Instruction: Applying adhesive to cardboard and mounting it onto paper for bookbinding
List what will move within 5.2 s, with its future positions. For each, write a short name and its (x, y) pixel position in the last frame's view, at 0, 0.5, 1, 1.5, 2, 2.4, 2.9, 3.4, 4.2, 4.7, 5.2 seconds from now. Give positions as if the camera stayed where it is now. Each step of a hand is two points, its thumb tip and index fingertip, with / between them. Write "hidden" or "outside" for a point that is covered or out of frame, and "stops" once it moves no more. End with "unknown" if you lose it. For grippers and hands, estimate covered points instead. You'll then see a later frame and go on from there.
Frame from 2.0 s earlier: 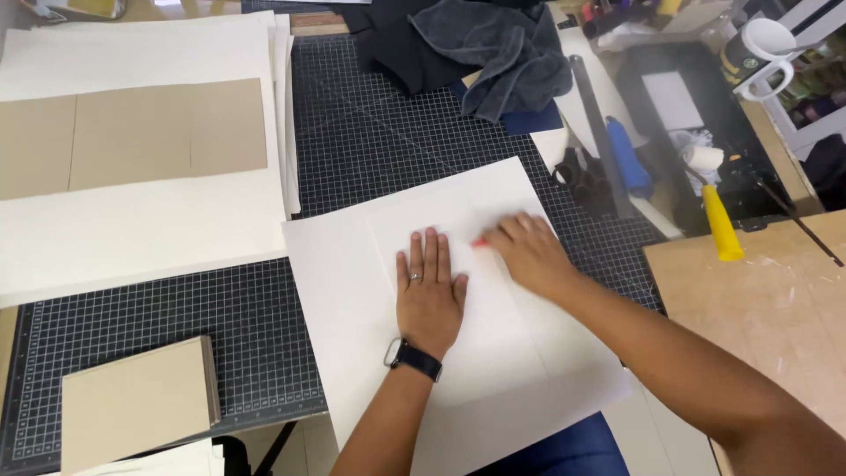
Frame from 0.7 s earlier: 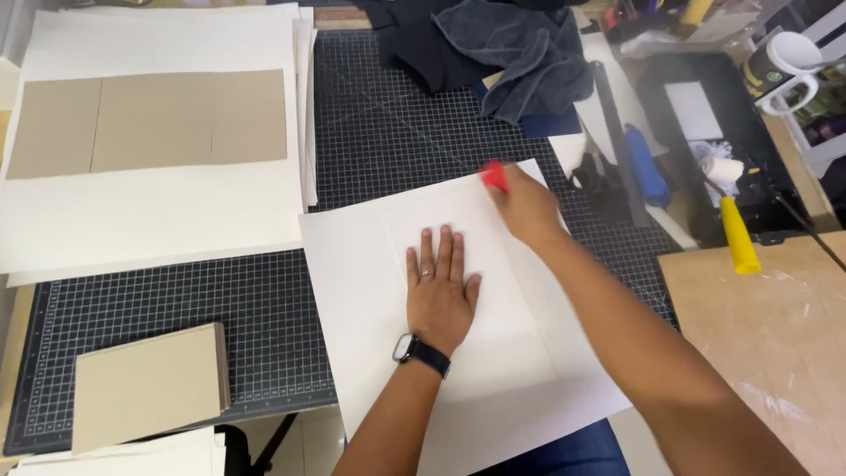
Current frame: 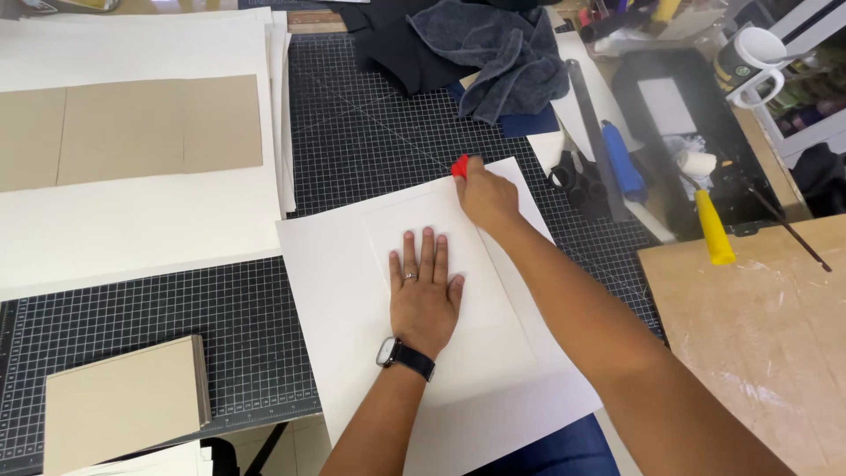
red plastic scraper: (461, 168) (484, 289) (406, 237) (372, 259) (344, 195) (347, 184) (361, 214) (396, 282) (383, 273) (402, 266) (431, 279)
left hand: (461, 275)/(442, 239) (462, 285)/(435, 246) (480, 336)/(455, 294) (480, 337)/(459, 299) (480, 326)/(455, 280) (485, 287)/(460, 250) (488, 289)/(464, 259) (488, 324)/(476, 294) (472, 344)/(454, 308) stops
right hand: (461, 177)/(472, 176) (499, 291)/(492, 289) (436, 237)/(414, 227) (406, 257)/(380, 246) (362, 189)/(341, 190) (358, 229)/(358, 235) (371, 265)/(381, 267) (421, 270)/(388, 264) (425, 272)/(385, 269) (435, 268)/(401, 257) (462, 275)/(434, 270)

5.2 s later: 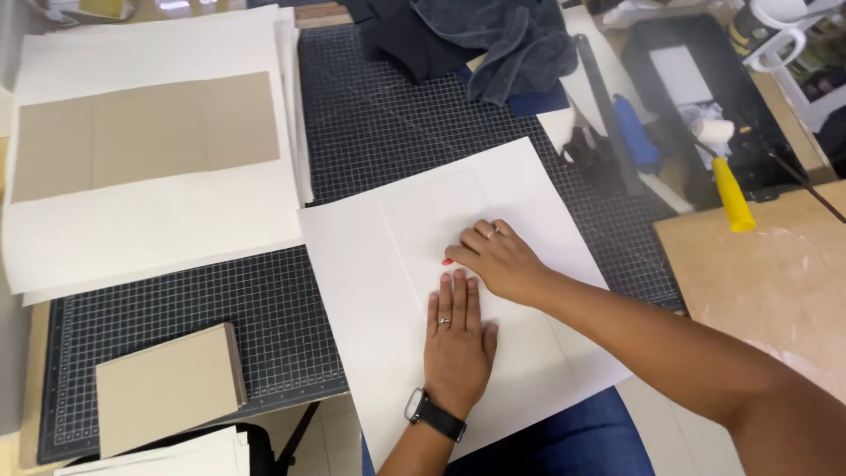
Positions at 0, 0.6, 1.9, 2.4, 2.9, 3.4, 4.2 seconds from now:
red plastic scraper: (448, 260) (472, 229) (506, 269) (463, 260) (420, 275) (433, 341) (492, 258)
creased white paper sheet: (460, 297) (464, 293) (453, 229) stops
left hand: (494, 323)/(473, 281) (494, 323)/(474, 279) (498, 355)/(484, 309) (497, 363)/(483, 316) (491, 391)/(478, 343) (421, 372)/(399, 328) (486, 363)/(472, 311)
right hand: (477, 255)/(450, 251) (508, 226)/(473, 224) (535, 271)/(506, 262) (490, 267)/(467, 258) (444, 277)/(426, 268) (450, 335)/(437, 328) (517, 268)/(492, 261)

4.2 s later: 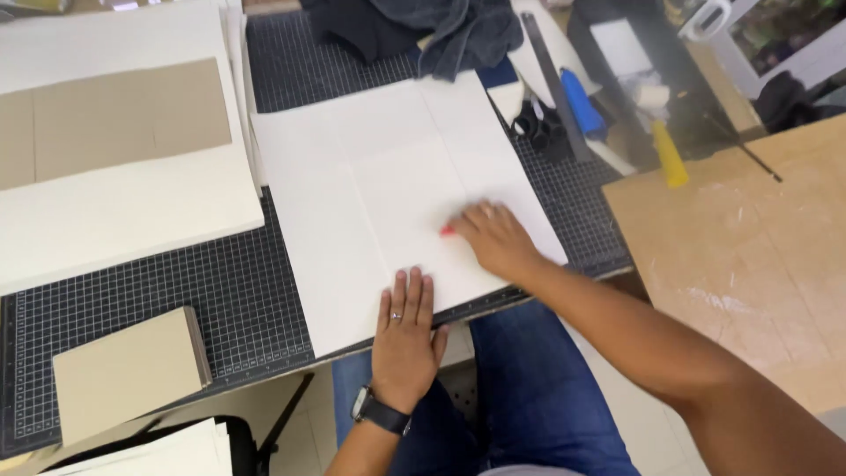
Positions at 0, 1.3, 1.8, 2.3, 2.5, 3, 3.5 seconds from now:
red plastic scraper: (448, 230) (426, 315) (423, 301) (407, 326) (457, 295) (566, 218) (565, 217)
creased white paper sheet: (407, 205) (408, 201) (406, 205) (410, 200) (412, 200) (424, 203) (157, 146)
left hand: (447, 329)/(429, 279) (378, 300)/(389, 273) (374, 304)/(384, 272) (360, 279)/(339, 248) (343, 237)/(303, 213) (296, 174)/(289, 177) (22, 177)/outside
right hand: (472, 238)/(449, 233) (442, 316)/(433, 309) (440, 296)/(428, 292) (434, 316)/(409, 315) (476, 302)/(453, 292) (554, 225)/(578, 195) (553, 225)/(575, 194)

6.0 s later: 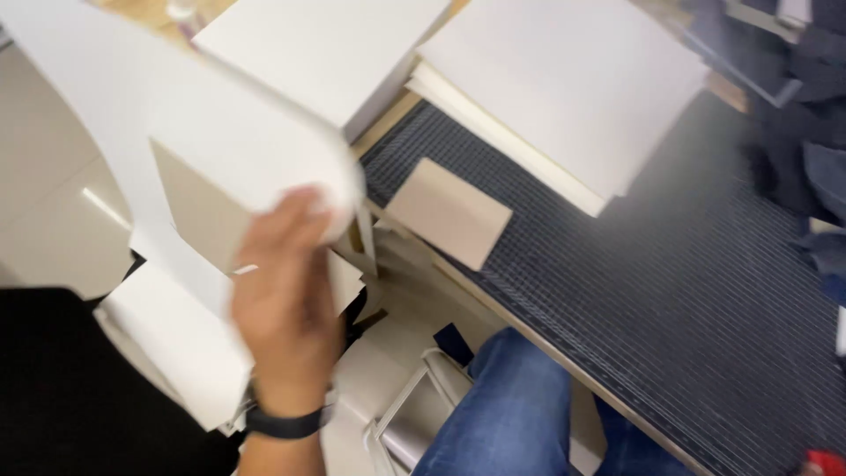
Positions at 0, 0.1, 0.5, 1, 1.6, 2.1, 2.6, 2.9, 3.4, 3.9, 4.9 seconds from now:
red plastic scraper: hidden outside (842, 462) (810, 447) outside stops
white paper sheet with cardboard square: (192, 185) (364, 176) (603, 329) (657, 344) (705, 319) (715, 324) (771, 346) stops
left hand: (317, 247)/(333, 223) (508, 245)/(544, 218) (741, 446)/(755, 441) outside (673, 342)/(671, 294) (609, 264)/(575, 216) (624, 233)/(630, 241) (626, 236)/(622, 237) (616, 230)/(615, 217) (634, 238)/(633, 234) (417, 319)/(441, 292)

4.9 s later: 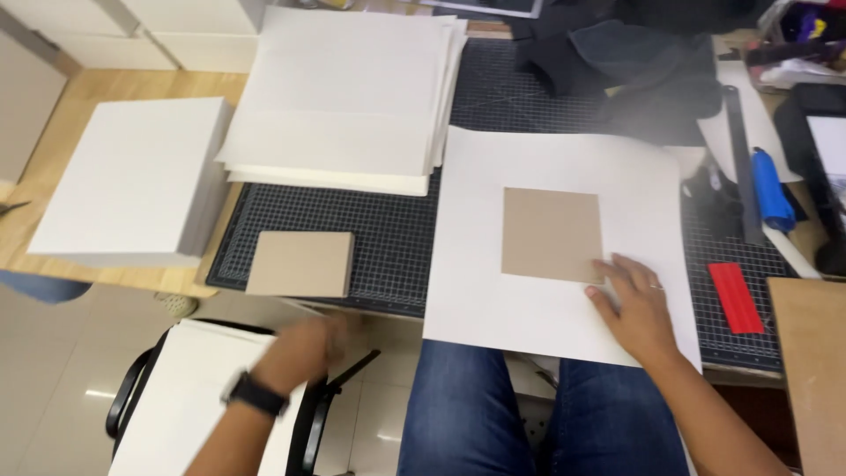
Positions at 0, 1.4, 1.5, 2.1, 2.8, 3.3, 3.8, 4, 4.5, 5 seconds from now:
small cardboard rectangle: (299, 263) (617, 270) (725, 293) outside outside stops
small cardboard rectangle: hidden (726, 309) outside outside outside outside stops
left hand: (335, 353)/(350, 320) (645, 339)/(589, 189) (768, 361)/(681, 212) outside outside/(843, 322) (815, 312)/(811, 300) (797, 302)/outside (784, 300)/(814, 285) (782, 300)/(811, 285) (782, 302)/(807, 287)
right hand: (591, 292)/(597, 263) (588, 393)/(629, 325) (664, 389)/(733, 345) outside outside outside outside outside outside outside

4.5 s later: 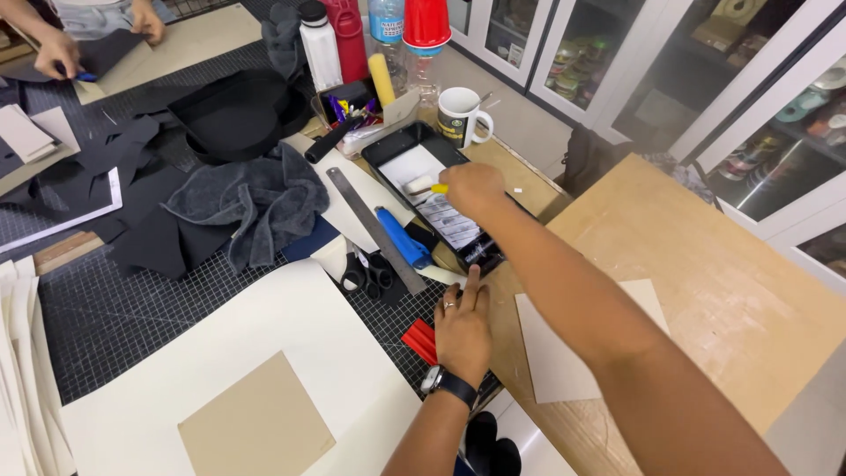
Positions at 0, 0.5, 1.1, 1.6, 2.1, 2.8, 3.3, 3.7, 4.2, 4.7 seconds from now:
glue roller with yellow handle: (440, 189) (463, 204) (478, 213) (497, 227) (493, 231) (658, 316) (626, 335) (629, 341) (648, 328) (671, 327)
left hand: (478, 316)/(483, 291) (479, 316)/(484, 292) (476, 320)/(483, 295) (477, 321)/(483, 295) (476, 321)/(483, 297) (537, 398)/(523, 343) (552, 425)/(537, 359) (547, 404)/(526, 351) stops
right hand: (450, 193)/(442, 189) (473, 212)/(466, 202) (489, 223)/(485, 214) (501, 232)/(496, 220) (494, 237)/(491, 226) (665, 339)/(657, 308) (627, 361)/(631, 332) (638, 369)/(633, 345) (657, 350)/(657, 340) (681, 348)/(677, 335)

